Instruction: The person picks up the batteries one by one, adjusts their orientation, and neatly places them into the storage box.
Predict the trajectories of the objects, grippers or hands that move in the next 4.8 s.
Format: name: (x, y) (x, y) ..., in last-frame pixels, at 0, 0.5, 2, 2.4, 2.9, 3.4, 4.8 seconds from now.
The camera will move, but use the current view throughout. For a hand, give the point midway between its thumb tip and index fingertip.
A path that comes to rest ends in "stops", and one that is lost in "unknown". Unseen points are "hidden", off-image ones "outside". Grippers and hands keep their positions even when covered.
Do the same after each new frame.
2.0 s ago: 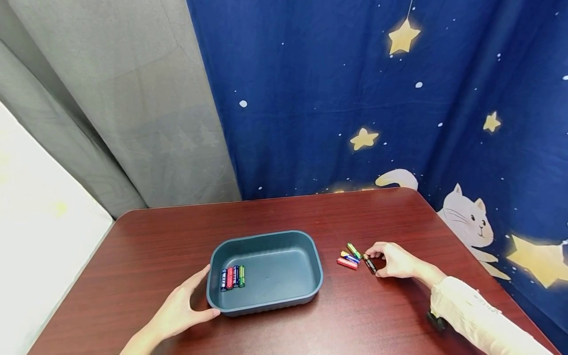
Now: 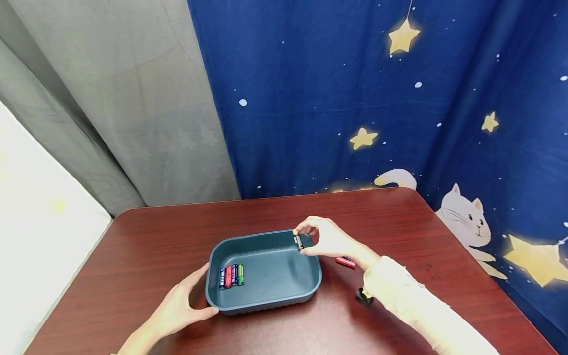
black battery: (298, 242) (272, 251) (245, 274) stops
right hand: (293, 243) (267, 253) (242, 278) (246, 261) (287, 247) (344, 246) (351, 253)

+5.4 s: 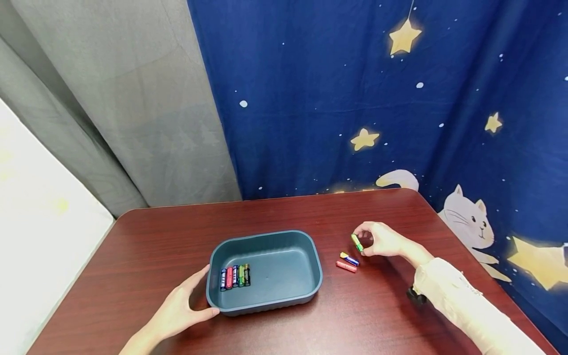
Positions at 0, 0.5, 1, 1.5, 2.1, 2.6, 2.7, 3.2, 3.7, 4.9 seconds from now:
green and yellow battery: (358, 244) (343, 230) (307, 234) (281, 242) (263, 258) (254, 265) (252, 267) (254, 273) stops
right hand: (354, 246) (339, 234) (303, 238) (276, 245) (258, 262) (248, 268) (248, 269) (249, 275) (249, 277) (316, 237)

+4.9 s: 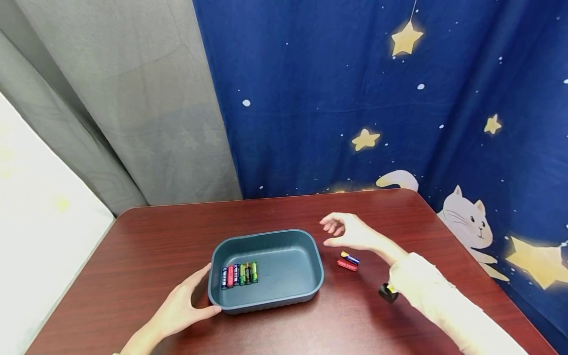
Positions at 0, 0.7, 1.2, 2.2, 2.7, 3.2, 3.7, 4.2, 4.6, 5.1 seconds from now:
blue battery with yellow end: (351, 258) (351, 258) (350, 258) (351, 248) (338, 235) (310, 235) (275, 248) (265, 262) (260, 270) (260, 272)
right hand: (317, 236) (349, 258) (346, 259) (345, 251) (330, 238) (302, 238) (268, 252) (259, 265) (255, 275) (253, 277)

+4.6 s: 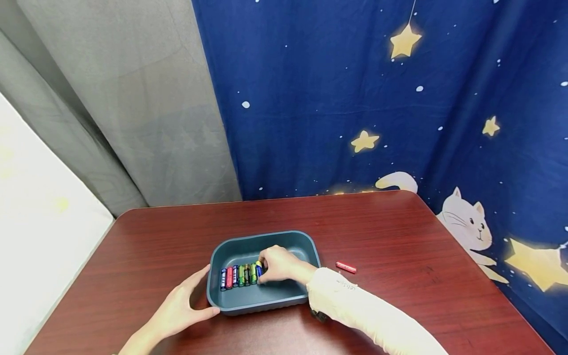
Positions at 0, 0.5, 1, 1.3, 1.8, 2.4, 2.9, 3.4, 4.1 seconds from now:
red battery: (346, 267) (346, 267) (346, 267) (346, 267) (346, 267) (346, 267) (347, 267) (349, 260) (338, 235)
right hand: (254, 276) (252, 278) (268, 251) (298, 237) (342, 258) (345, 266) (342, 268) (344, 264) (332, 238)

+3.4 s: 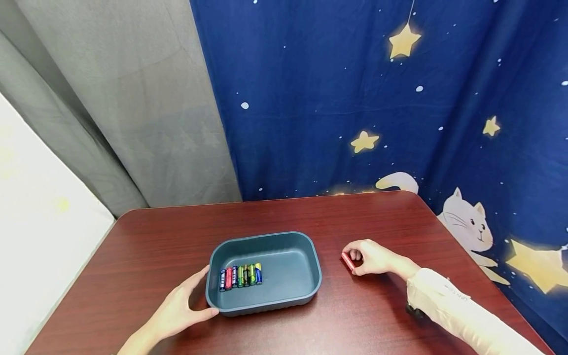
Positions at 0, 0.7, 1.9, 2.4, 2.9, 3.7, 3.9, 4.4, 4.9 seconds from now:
red battery: (348, 261) (337, 236) (273, 255) (268, 269) (266, 272) stops
right hand: (344, 264) (330, 239) (267, 258) (262, 271) (261, 276) (255, 277) (254, 276) (264, 261) unknown

